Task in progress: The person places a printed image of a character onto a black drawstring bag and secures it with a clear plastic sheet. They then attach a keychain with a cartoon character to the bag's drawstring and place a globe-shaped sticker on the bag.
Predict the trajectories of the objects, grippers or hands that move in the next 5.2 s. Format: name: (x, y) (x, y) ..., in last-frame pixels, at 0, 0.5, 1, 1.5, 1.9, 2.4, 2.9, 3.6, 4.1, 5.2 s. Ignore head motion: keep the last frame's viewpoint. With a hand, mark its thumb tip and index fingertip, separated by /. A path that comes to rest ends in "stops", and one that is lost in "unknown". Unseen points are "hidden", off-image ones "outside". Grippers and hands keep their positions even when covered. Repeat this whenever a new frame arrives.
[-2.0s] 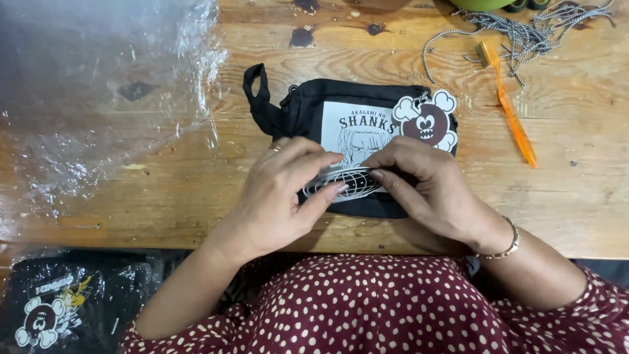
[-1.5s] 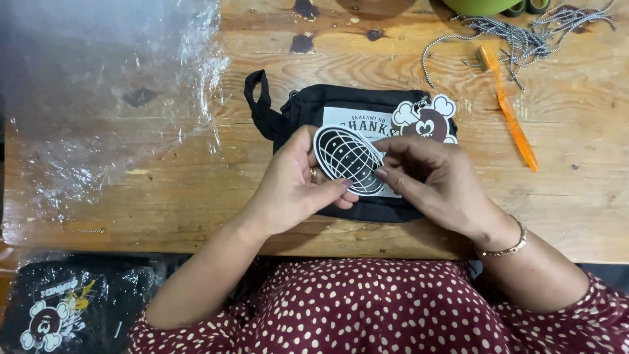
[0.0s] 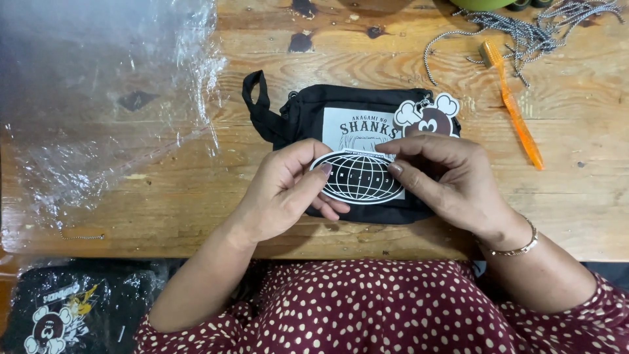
oval globe sticker: (356, 177) (356, 178) (355, 179) (355, 180) (355, 182) (355, 182) (349, 180) (345, 180) (344, 189) (345, 186)
left hand: (331, 168)/(341, 175) (330, 168)/(340, 176) (330, 170)/(341, 177) (323, 164)/(335, 182) (334, 176)/(338, 184) (340, 179)/(337, 184) (334, 182)/(336, 183) (327, 180)/(333, 180) (318, 183)/(329, 190) (319, 176)/(274, 124)
right hand: (393, 167)/(381, 149) (392, 169)/(380, 153) (392, 171)/(381, 153) (390, 170)/(378, 154) (389, 172)/(377, 156) (388, 172)/(377, 155) (380, 174)/(371, 157) (385, 172)/(368, 157) (377, 183)/(364, 168) (379, 188)/(367, 162)

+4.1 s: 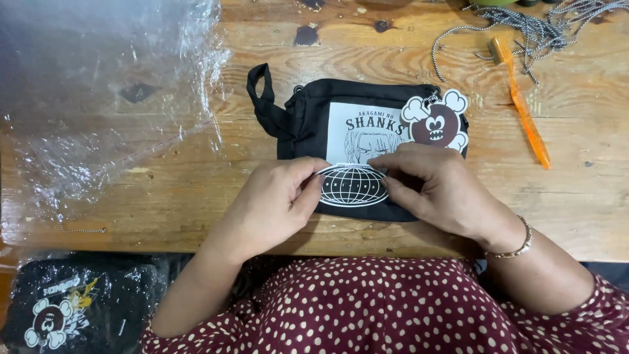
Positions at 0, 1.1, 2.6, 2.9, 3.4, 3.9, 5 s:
black pouch with Shanks print: (369, 148) (374, 145) (377, 144) (382, 149) (407, 160) (418, 164) (421, 169)
oval globe sticker: (350, 186) (351, 183) (341, 181) (340, 184) (360, 162) (374, 156) (370, 156)
left hand: (324, 180)/(335, 187) (325, 172)/(280, 119) (328, 172)/(287, 105) (330, 175)/(297, 101) (355, 144)/(368, 70) (371, 149)/(373, 109) (380, 155)/(356, 126)
right hand: (384, 181)/(371, 165) (385, 186)/(373, 159) (364, 190)/(357, 175) (355, 195)/(353, 181) (371, 178)/(372, 143) (382, 183)/(382, 138) (388, 185)/(384, 151)

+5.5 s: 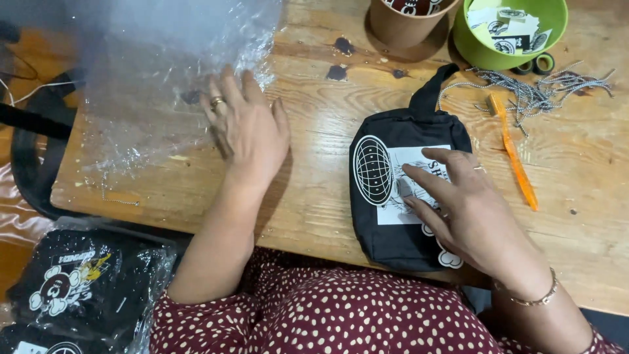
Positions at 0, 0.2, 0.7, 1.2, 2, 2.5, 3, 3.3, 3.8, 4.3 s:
clear plastic bag: (182, 84) (179, 85) (182, 86) (185, 86) (270, 136) (289, 137) (294, 134) (294, 133) (296, 131) (295, 126)
left hand: (279, 97)/(246, 70) (258, 101)/(215, 88) (266, 85)/(260, 107) (250, 54)/(252, 60) (394, 120)/(387, 118) (386, 144)/(383, 137) (374, 130)/(373, 122) (393, 151)/(378, 128) (376, 141)/(380, 145) (371, 132)/(348, 92)
right hand: (410, 202)/(406, 167) (423, 203)/(418, 166) (423, 203)/(419, 167) (415, 201)/(410, 166) (383, 127)/(376, 110) (397, 116)/(397, 119) (405, 114)/(400, 130) (398, 124)/(407, 139) (392, 148)/(395, 144) (415, 114)/(398, 105)

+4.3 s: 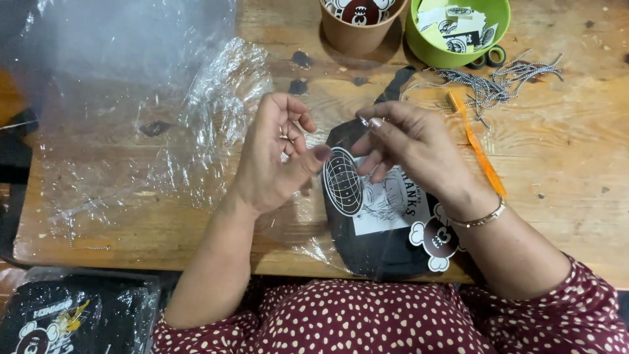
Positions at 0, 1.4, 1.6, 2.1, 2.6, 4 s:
black pouch with Shanks print: (386, 199) (387, 193) (387, 194) (384, 197) (385, 195) (406, 217)
oval globe sticker: (343, 181) (343, 181) (343, 181) (345, 182) (349, 182) (375, 206)
clear plastic bag: (255, 152) (235, 126) (238, 124) (242, 122) (237, 128) (271, 132)
left hand: (331, 152)/(306, 112) (272, 143)/(278, 123) (266, 140)/(275, 117) (281, 141)/(286, 120) (283, 139)/(285, 117) (348, 139)/(351, 128)
right hand: (374, 126)/(358, 117) (377, 143)/(388, 97) (379, 155)/(382, 112) (359, 201)/(336, 170) (353, 167)/(355, 114) (374, 199)/(383, 146)

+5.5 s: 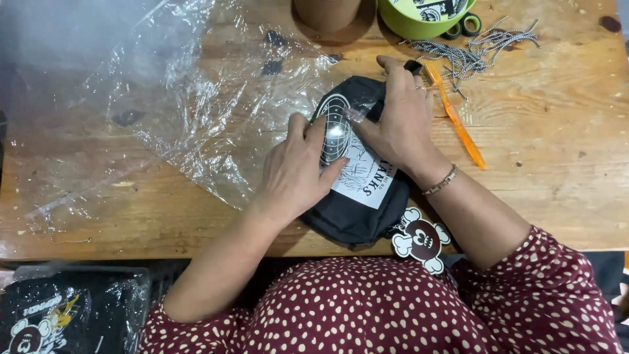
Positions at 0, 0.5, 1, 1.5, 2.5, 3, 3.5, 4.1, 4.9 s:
oval globe sticker: (333, 128) (330, 118) (326, 115) (337, 115) (349, 107) (348, 112) (350, 110) (346, 112) (346, 114)
cartoon skull-and-crossbones keychain tag: (421, 240) (421, 240) (421, 240) (421, 240) (421, 240) (421, 240) (411, 233) (421, 251) (358, 226)
clear plastic bag: (231, 103) (219, 94) (217, 94) (220, 95) (222, 99) (222, 103) (221, 104) (219, 106) (218, 110)
left hand: (346, 161)/(321, 118) (339, 144)/(323, 110) (328, 144)/(325, 119) (326, 136)/(325, 117) (338, 148)/(336, 130) (346, 156)/(333, 129) (353, 164)/(337, 136) stops
right hand: (343, 111)/(380, 61) (354, 144)/(381, 145) (349, 141)/(343, 124) (339, 145)/(339, 141) (342, 140)/(343, 137) (374, 141)/(385, 150) (415, 250)/(416, 208) (432, 214)/(424, 217) (383, 247)/(390, 242)

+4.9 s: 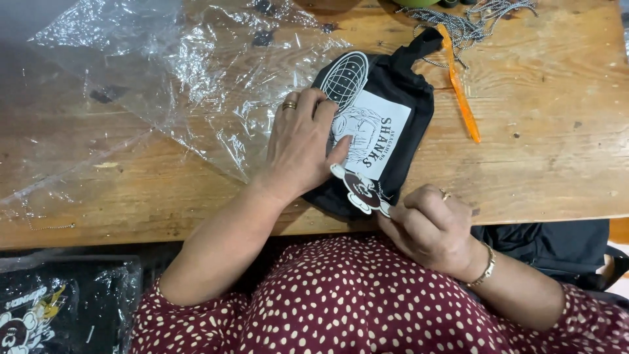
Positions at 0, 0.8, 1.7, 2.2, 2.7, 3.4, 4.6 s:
black pouch with Shanks print: (366, 135) (361, 130) (338, 120) (315, 103) (310, 96) (309, 93) (291, 93)
oval globe sticker: (343, 83) (341, 79) (317, 71) (303, 52) (299, 49) (295, 46) (284, 43)
cartoon skull-and-crossbones keychain tag: (362, 191) (350, 188) (326, 179) (319, 174) (320, 159) (302, 149) (288, 143)
clear plastic bag: (206, 79) (210, 75) (196, 72) (191, 70) (187, 68) (185, 68) (174, 70)
left hand: (348, 138)/(335, 112) (348, 140)/(340, 106) (329, 113)/(314, 72) (344, 135)/(319, 77) (327, 125)/(310, 87) (308, 141)/(290, 117) (316, 167)/(285, 115)
right hand: (383, 219)/(390, 214) (345, 232)/(351, 178) (363, 196)/(365, 126) (338, 175)/(351, 107) (329, 168)/(344, 100) (332, 174)/(336, 117) (345, 98)/(357, 55)

